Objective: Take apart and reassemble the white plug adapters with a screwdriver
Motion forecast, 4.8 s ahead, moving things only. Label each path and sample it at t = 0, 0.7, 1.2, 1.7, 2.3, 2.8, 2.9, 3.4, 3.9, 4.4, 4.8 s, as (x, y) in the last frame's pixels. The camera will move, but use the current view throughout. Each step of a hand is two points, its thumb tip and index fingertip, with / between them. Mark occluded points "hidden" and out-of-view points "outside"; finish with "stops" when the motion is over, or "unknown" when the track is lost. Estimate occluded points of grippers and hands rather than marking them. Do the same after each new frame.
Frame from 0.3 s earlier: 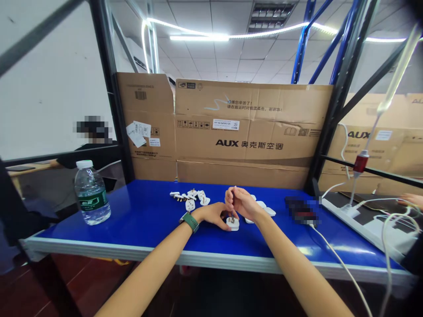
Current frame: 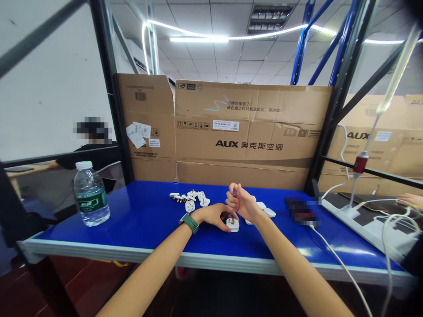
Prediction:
white plug base with pins: (233, 223) (231, 225) (231, 225) (231, 225) (226, 197) (225, 192) (225, 193) (222, 195) (211, 196) (207, 196) (205, 195)
white plug cover: (233, 228) (231, 231) (231, 231) (231, 231) (229, 198) (227, 192) (227, 193) (231, 189) hidden hidden hidden
small screwdriver: (234, 202) (240, 199) (242, 200) hidden hidden hidden hidden hidden hidden hidden hidden
left hand: (230, 233)/(237, 222) (236, 219)/(237, 214) (228, 210)/(227, 210) (233, 216)/(230, 213) (226, 204)/(230, 195) (228, 199)/(227, 188) (229, 200)/(227, 190) (224, 201)/(224, 192) (211, 200)/(210, 194) (215, 199)/(219, 191) (221, 198)/(224, 193)
right hand: (236, 186)/(233, 193) (249, 180)/(252, 188) (247, 178)/(253, 186) unknown

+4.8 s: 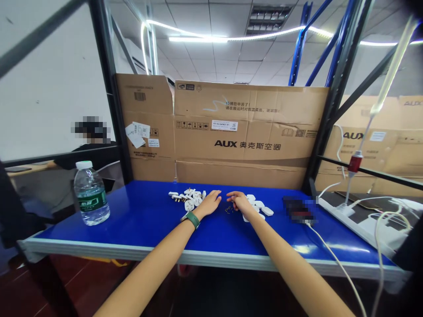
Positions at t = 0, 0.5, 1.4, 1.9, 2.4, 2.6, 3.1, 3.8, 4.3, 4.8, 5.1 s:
right hand: (232, 198)/(227, 196) (241, 196)/(235, 194) (235, 195)/(228, 191) (234, 200)/(227, 197) stops

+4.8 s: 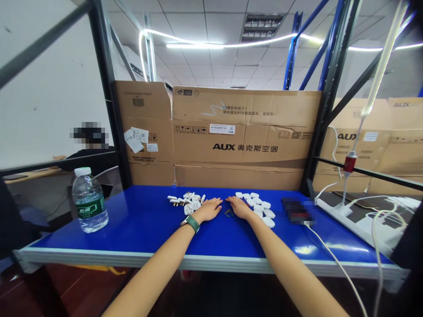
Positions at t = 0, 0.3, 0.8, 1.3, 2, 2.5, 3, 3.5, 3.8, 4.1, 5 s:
white plug base with pins: (203, 198) (203, 198) (203, 198) (203, 198) hidden hidden hidden (217, 201) stops
white plug cover: (239, 195) (239, 195) (239, 195) (239, 195) (236, 197) (234, 198) (232, 194) (237, 188) (234, 188) (231, 189) (228, 199)
left hand: (221, 207)/(224, 201) (221, 207)/(223, 201) (221, 207)/(223, 201) (221, 207)/(224, 201) (214, 199)/(220, 197) (201, 203)/(209, 197) (213, 196)/(218, 196) (217, 205)/(222, 199) (216, 206)/(219, 195) (216, 203)/(217, 195) (222, 209)/(221, 190)
right hand: (232, 203)/(225, 200) (232, 203)/(225, 200) (232, 203)/(225, 200) (232, 203)/(225, 200) (239, 202)/(234, 193) (239, 203)/(233, 200) (235, 198)/(232, 191) (245, 179)/(232, 187) (239, 182)/(231, 187) (232, 189)/(232, 185) (221, 205)/(220, 199)

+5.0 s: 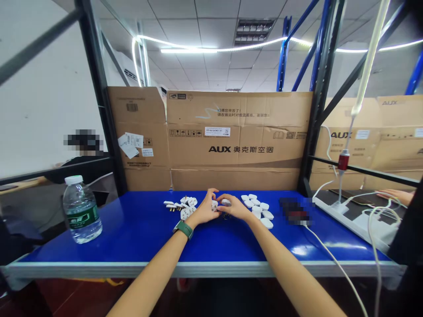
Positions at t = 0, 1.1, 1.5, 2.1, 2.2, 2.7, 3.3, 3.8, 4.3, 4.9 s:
white plug base with pins: (214, 205) (218, 196) (224, 205) (226, 207) (226, 207) (223, 201) (218, 199) stops
white plug cover: (225, 202) (233, 198) (225, 195) hidden hidden hidden (229, 193) (222, 199) stops
left hand: (220, 213)/(218, 193) (221, 201)/(220, 196) (220, 202)/(222, 200) (220, 210)/(225, 200) (221, 212)/(226, 202) (219, 201)/(222, 197) stops
right hand: (218, 208)/(217, 202) (231, 190)/(228, 193) (223, 197)/(222, 191) (231, 196)/(229, 199) (228, 200)/(229, 202) (224, 206)/(225, 201) (226, 198)/(223, 189) (218, 209)/(219, 194) (217, 209)/(219, 195) (221, 204)/(217, 195)

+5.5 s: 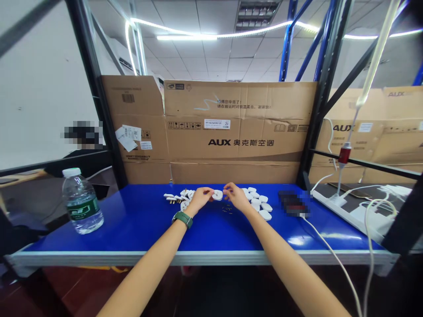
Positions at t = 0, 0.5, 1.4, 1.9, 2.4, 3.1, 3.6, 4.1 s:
white plug base with pins: (217, 195) (213, 200) (213, 201) (220, 207) stops
white plug cover: (217, 198) (213, 204) (214, 205) (220, 210) stops
left hand: (216, 192)/(217, 193) (209, 198)/(213, 196) (215, 207)/(215, 201) (223, 215)/(220, 205) (225, 214)/(221, 205) (226, 214)/(219, 206) (224, 209)/(219, 204) (224, 213)/(220, 202)
right hand: (225, 193)/(223, 191) (231, 205)/(225, 205) (229, 197)/(223, 201) (220, 203)/(217, 202) (224, 206)/(219, 205) (230, 194)/(225, 194) (247, 193)/(246, 192) (242, 196)/(242, 194)

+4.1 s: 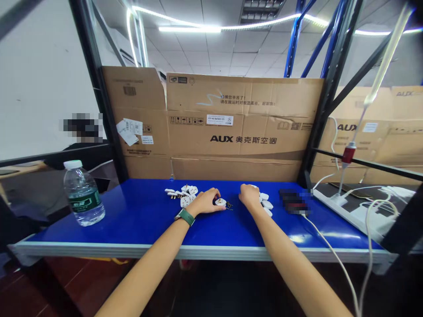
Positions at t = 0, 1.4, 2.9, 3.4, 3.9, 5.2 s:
white plug base with pins: (221, 202) (221, 203) (221, 202) (220, 202) (214, 195) (217, 193)
white plug cover: (221, 204) (221, 205) (221, 206) (220, 206) (215, 199) (217, 196)
left hand: (225, 209)/(221, 198) (224, 209)/(223, 200) (224, 210)/(222, 201) (224, 209)/(222, 200) (216, 200)/(212, 191) (197, 188)/(198, 189)
right hand: (243, 193)/(243, 191) (227, 182)/(226, 178) (222, 186)/(220, 182) (235, 177)/(233, 172) (246, 194)/(242, 192) (234, 187)/(231, 183)

